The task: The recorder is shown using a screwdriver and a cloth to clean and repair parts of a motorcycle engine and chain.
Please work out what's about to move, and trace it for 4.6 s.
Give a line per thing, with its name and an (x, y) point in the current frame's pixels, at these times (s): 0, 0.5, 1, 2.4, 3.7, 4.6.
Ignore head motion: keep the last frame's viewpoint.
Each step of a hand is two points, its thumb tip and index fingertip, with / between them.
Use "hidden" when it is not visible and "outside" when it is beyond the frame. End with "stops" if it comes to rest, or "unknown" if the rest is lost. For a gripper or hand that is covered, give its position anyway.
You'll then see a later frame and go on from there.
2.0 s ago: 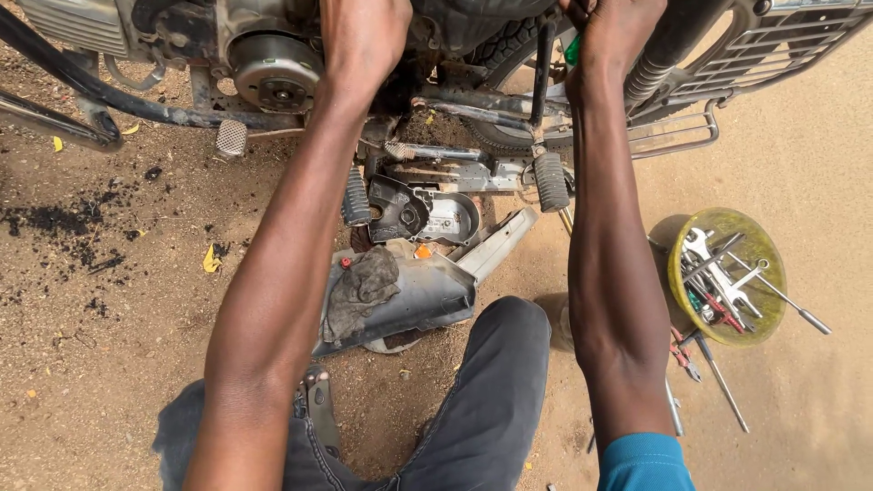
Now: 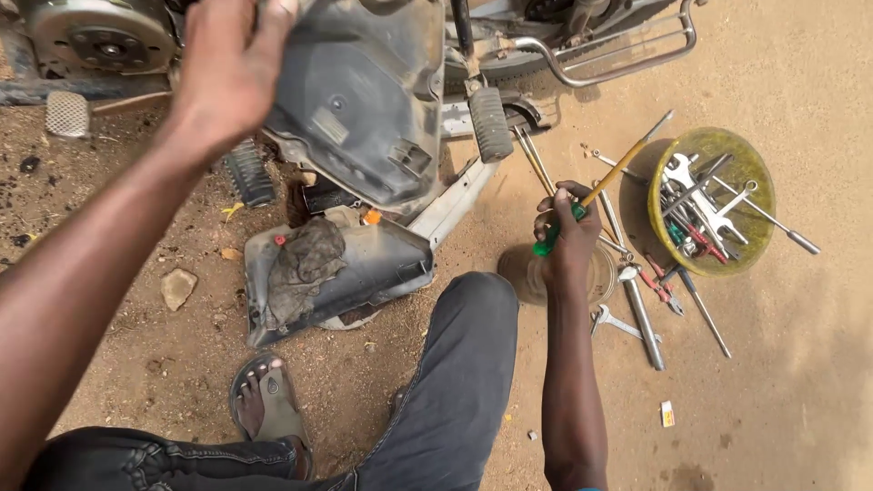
black plastic cover: (352, 102) hidden hidden hidden (382, 128) (386, 133)
green-handled screwdriver: (597, 191) (501, 232) (455, 236) (440, 225) stops
dirty grey-brown rag: (303, 267) (303, 267) (303, 267) (251, 230) (417, 94) (352, 145)
right hand: (562, 195)/(564, 189) (492, 252)/(494, 240) (460, 255)/(463, 242) (323, 225)/(331, 230) (467, 160)/(479, 143) (392, 211)/(382, 172)

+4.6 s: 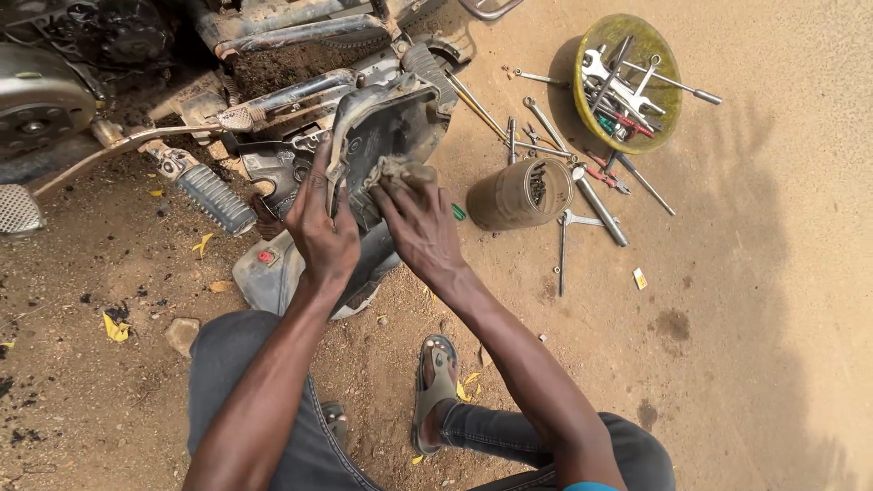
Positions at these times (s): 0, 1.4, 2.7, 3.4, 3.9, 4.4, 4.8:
black plastic cover: (386, 143) (371, 142) (374, 144) (401, 133) (357, 159) (304, 141) (341, 166)
dirty grey-brown rag: (401, 176) (402, 243) (365, 270) (296, 126) (468, 133) (463, 172) (391, 155)
left hand: (341, 182)/(319, 142) (318, 173)/(312, 149) (310, 179)/(313, 168) (331, 200)/(332, 179) (319, 190)/(288, 158) (271, 176)/(227, 145) (305, 179)/(249, 142)
right hand: (404, 211)/(383, 178) (437, 199)/(445, 179) (386, 262)/(373, 235) (280, 137)/(309, 118) (507, 85)/(509, 97) (507, 138)/(509, 140) (397, 185)/(410, 158)

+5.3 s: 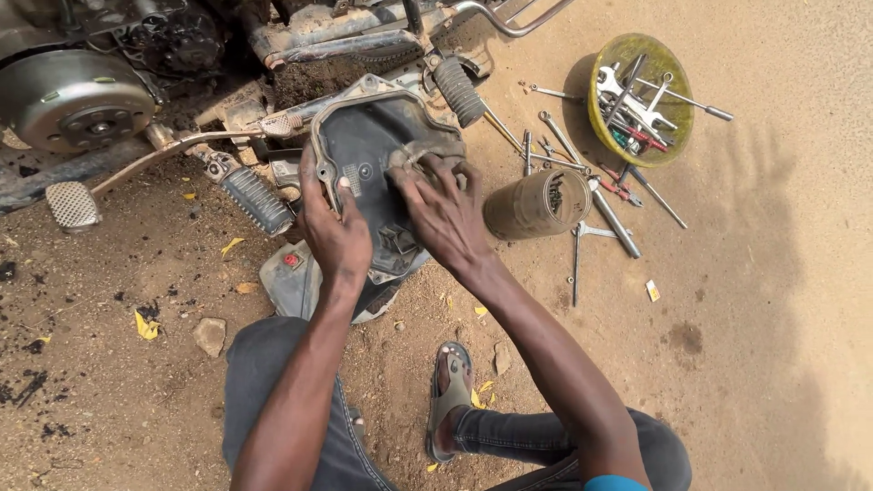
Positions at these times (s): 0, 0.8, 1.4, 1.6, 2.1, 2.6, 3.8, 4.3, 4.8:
black plastic cover: (378, 166) (387, 191) (388, 186) (390, 184) (389, 170) (372, 160) (389, 170) (383, 164) (380, 165)
dirty grey-brown rag: (426, 153) (426, 151) (430, 186) (429, 152) (419, 172) (447, 213) (418, 187) (520, 195) (516, 198)
left hand: (344, 189)/(309, 142) (365, 203)/(339, 148) (367, 200)/(342, 150) (364, 201)/(341, 148) (368, 205)/(350, 154) (347, 195)/(323, 159) (360, 206)/(347, 170) (342, 198)/(320, 159) (339, 196)/(316, 154)
right hand: (422, 200)/(395, 163) (424, 179)/(416, 143) (427, 192)/(434, 167) (417, 183)/(421, 152) (401, 188)/(426, 152) (495, 202)/(474, 205) (442, 155)/(455, 153) (546, 182)/(557, 156) (572, 204)/(553, 172)

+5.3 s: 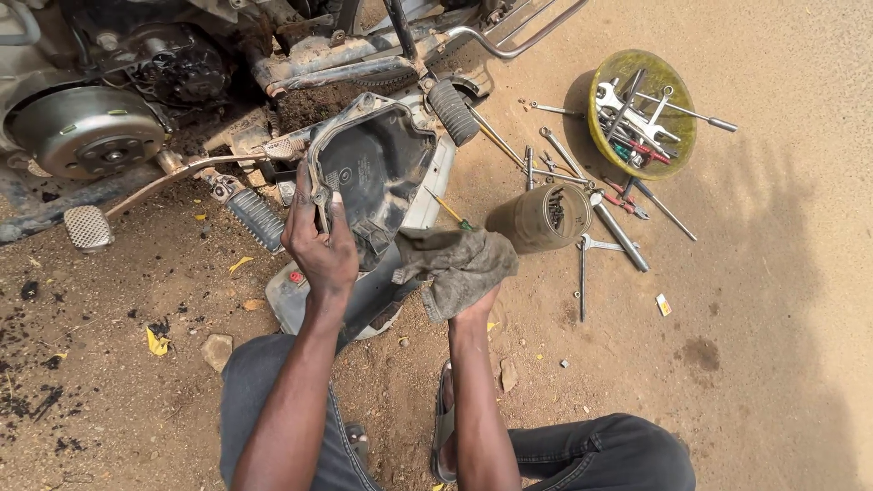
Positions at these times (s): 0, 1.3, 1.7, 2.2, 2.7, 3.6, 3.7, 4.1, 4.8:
black plastic cover: (371, 170) (391, 173) (397, 175) (378, 168) (381, 166) (362, 163) (362, 164) (363, 165) (357, 159)
dirty grey-brown rag: (460, 266) (429, 193) (424, 206) (481, 213) (425, 190) (446, 239) (443, 237) (421, 218) (392, 215)
left hand: (333, 198)/(303, 161) (349, 215)/(352, 179) (354, 219)/(367, 186) (337, 202)/(322, 174) (343, 207)/(335, 175) (321, 203)/(305, 175) (318, 204)/(301, 176) (323, 204)/(304, 174) (332, 203)/(318, 169)
right hand: (502, 248)/(482, 228) (408, 199)/(422, 181) (394, 206)/(407, 196) (480, 193)/(470, 187) (410, 198)/(418, 179) (414, 208)/(419, 196) (411, 212)/(417, 201) (408, 222)/(417, 209) (370, 230)/(377, 200)

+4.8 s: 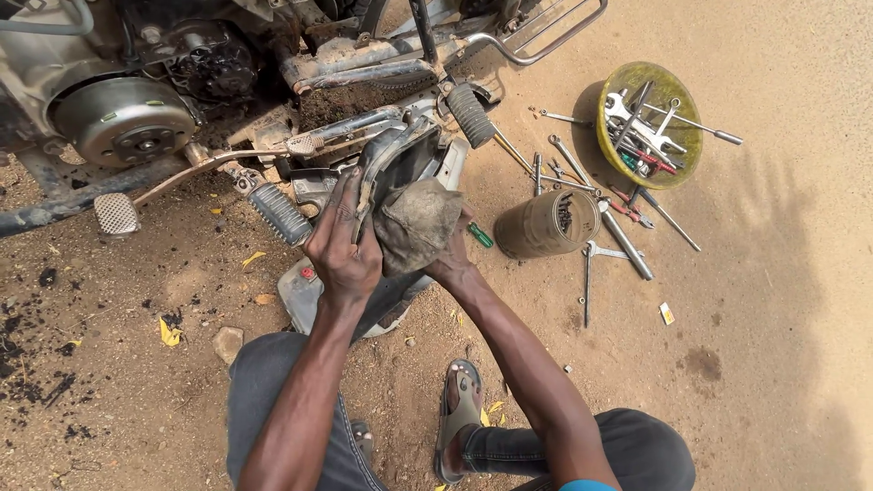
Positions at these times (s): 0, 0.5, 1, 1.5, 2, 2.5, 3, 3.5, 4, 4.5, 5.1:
black plastic cover: (393, 166) (384, 161) (406, 159) (393, 167) (403, 163) (403, 164) (396, 154) (385, 160) (402, 158) (405, 165) (413, 173)
dirty grey-brown rag: (416, 222) (450, 256) (432, 195) (440, 205) (430, 225) (411, 209) (411, 199) (442, 190) (428, 196) (431, 208) (469, 188)
left hand: (364, 208)/(356, 174) (342, 197)/(317, 165) (377, 209)/(368, 175) (362, 204)/(353, 171) (363, 210)/(347, 171) (365, 205)/(359, 174) (355, 203)/(347, 172) (345, 203)/(332, 171) (363, 205)/(351, 173) (371, 201)/(360, 170) (375, 207)/(367, 174)
right hand: (393, 236)/(402, 206) (413, 222)/(423, 203) (416, 199)/(420, 189) (417, 217)/(419, 206) (408, 226)/(417, 210) (392, 222)/(397, 205) (387, 233)/(398, 196) (430, 196)/(436, 184) (403, 202)/(412, 191) (419, 217)/(420, 208) (427, 209)/(461, 179)

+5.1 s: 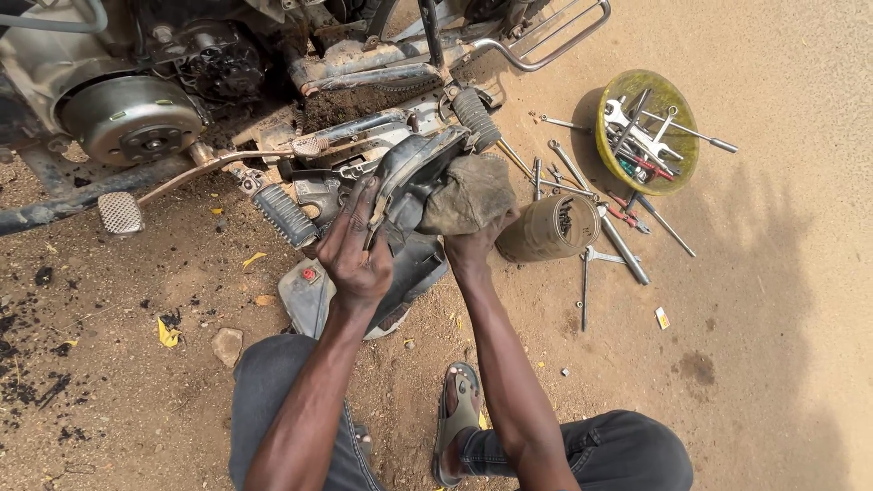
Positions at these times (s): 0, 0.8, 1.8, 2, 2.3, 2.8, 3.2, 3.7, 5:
black plastic cover: (413, 180) (408, 189) (404, 195) (402, 206) (407, 218) (407, 222) (398, 210) (380, 216) (385, 231)
dirty grey-brown rag: (468, 194) (468, 187) (466, 194) (477, 192) (496, 188) (490, 203) (509, 221) (469, 200) (461, 208)
left hand: (374, 213)/(366, 180) (372, 214)/(358, 180) (364, 217)/(342, 179) (369, 220)/(362, 196) (367, 219)/(370, 210) (364, 218)/(354, 184) (354, 212)/(329, 172) (347, 211)/(339, 189) (353, 216)/(349, 205)
right hand: (425, 214)/(460, 185) (440, 200)/(452, 187) (464, 186)/(470, 178) (477, 179)/(484, 170) (488, 171)/(484, 167) (483, 172)/(483, 167) (486, 185)/(487, 175) (466, 225)/(459, 208) (461, 218)/(462, 204)

